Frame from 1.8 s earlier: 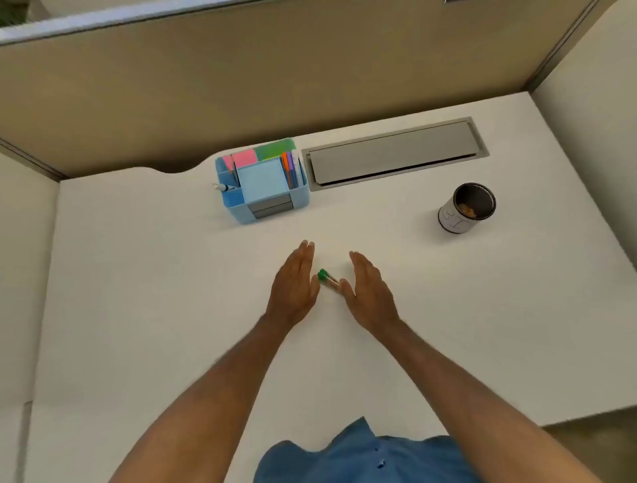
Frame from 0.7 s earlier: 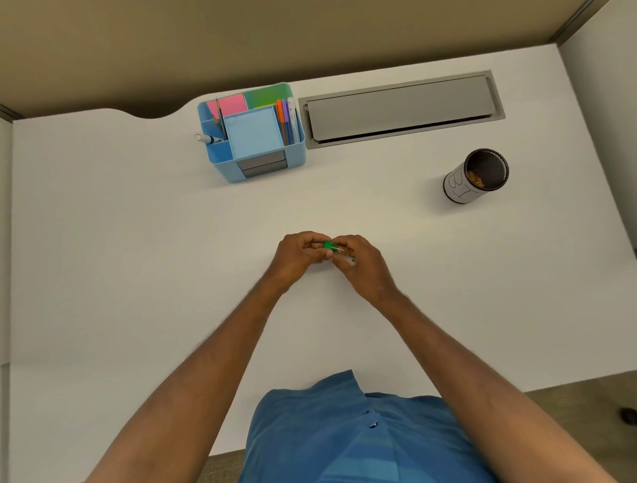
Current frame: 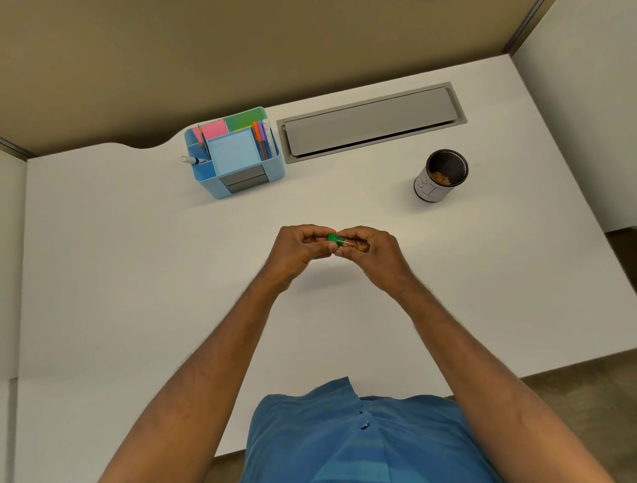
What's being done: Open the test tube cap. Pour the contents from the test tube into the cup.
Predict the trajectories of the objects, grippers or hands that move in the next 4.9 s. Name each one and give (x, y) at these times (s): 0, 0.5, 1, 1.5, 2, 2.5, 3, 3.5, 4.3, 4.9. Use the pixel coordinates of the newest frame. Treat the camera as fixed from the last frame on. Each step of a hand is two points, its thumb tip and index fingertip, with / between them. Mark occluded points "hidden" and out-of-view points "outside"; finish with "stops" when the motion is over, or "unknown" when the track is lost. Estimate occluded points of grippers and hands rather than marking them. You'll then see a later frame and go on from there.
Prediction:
clear test tube: (349, 243) (371, 243) (373, 237) (363, 227) (377, 233) (381, 236) (450, 179) (471, 171) stops
green test tube cap: (333, 238) (356, 238) (357, 231) (347, 222) (329, 242) (324, 249) (325, 244) hidden hidden hidden
left hand: (333, 247)/(333, 235) (354, 246)/(355, 234) (355, 239)/(354, 228) (349, 235)/(344, 222) (333, 252)/(327, 244) (329, 259)/(323, 247) (417, 204)/(396, 168) (455, 188)/(432, 148) (455, 186)/(435, 152) (410, 206)/(396, 175)
right hand: (337, 251)/(338, 238) (356, 250)/(358, 237) (359, 242)/(359, 230) (359, 235)/(363, 223) (375, 240)/(380, 228) (380, 242)/(384, 230) (445, 182)/(451, 171) (468, 174)/(469, 161) (462, 180)/(464, 164) (464, 186)/(470, 171)

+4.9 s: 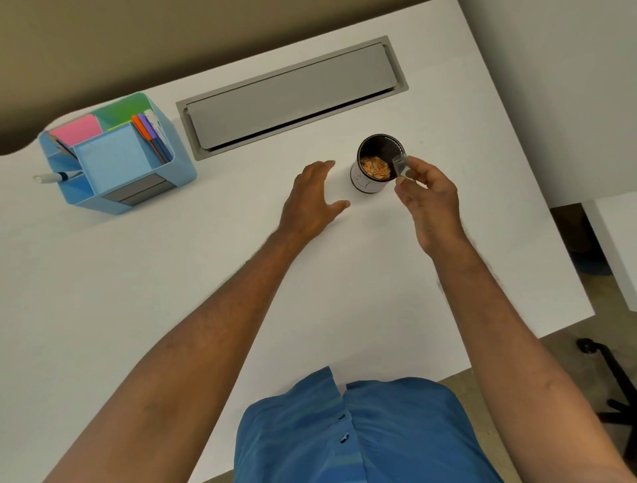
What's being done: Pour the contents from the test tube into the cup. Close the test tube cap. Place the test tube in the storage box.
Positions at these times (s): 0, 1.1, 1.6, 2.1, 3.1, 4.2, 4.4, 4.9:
clear test tube: (405, 170) (277, 291) (238, 313) (223, 325) (213, 315) (190, 308) (190, 302) (129, 263)
green test tube cap: hidden (243, 264) (215, 296) (202, 309) (199, 309) (182, 300) (180, 294) (126, 251)
left hand: (342, 208)/(324, 170) (234, 272)/(235, 262) (205, 308)/(204, 304) (191, 325)/(189, 319) (191, 328)/(192, 310) (177, 318)/(174, 300) (176, 312)/(172, 294) (122, 262)/(114, 238)
right hand: (398, 183)/(405, 163) (276, 299)/(272, 278) (239, 323)/(230, 302) (220, 333)/(210, 314) (206, 319)/(209, 312) (194, 307)/(202, 303) (192, 301)/(200, 297) (130, 273)/(128, 251)

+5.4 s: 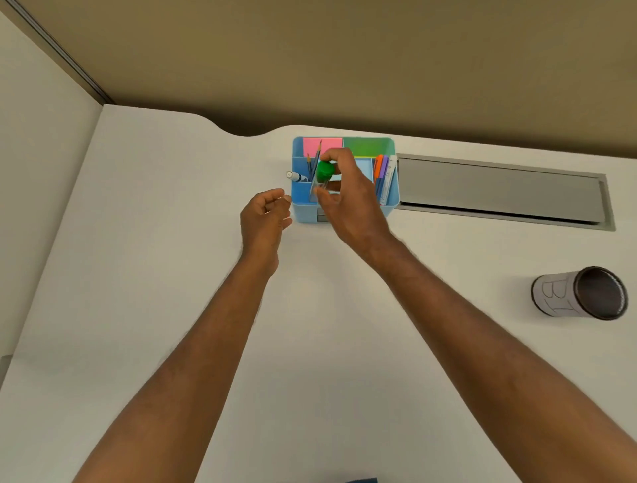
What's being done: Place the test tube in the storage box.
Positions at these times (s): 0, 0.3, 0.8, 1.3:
clear test tube: (320, 183) (309, 195) hidden hidden
green test tube cap: (324, 170) (308, 186) (306, 199) (302, 198)
left hand: (287, 195)/(281, 190) (294, 188)/(286, 181) stops
right hand: (314, 190)/(321, 163) (299, 197)/(307, 180) (298, 196)/(302, 187) (308, 208)/(304, 190)

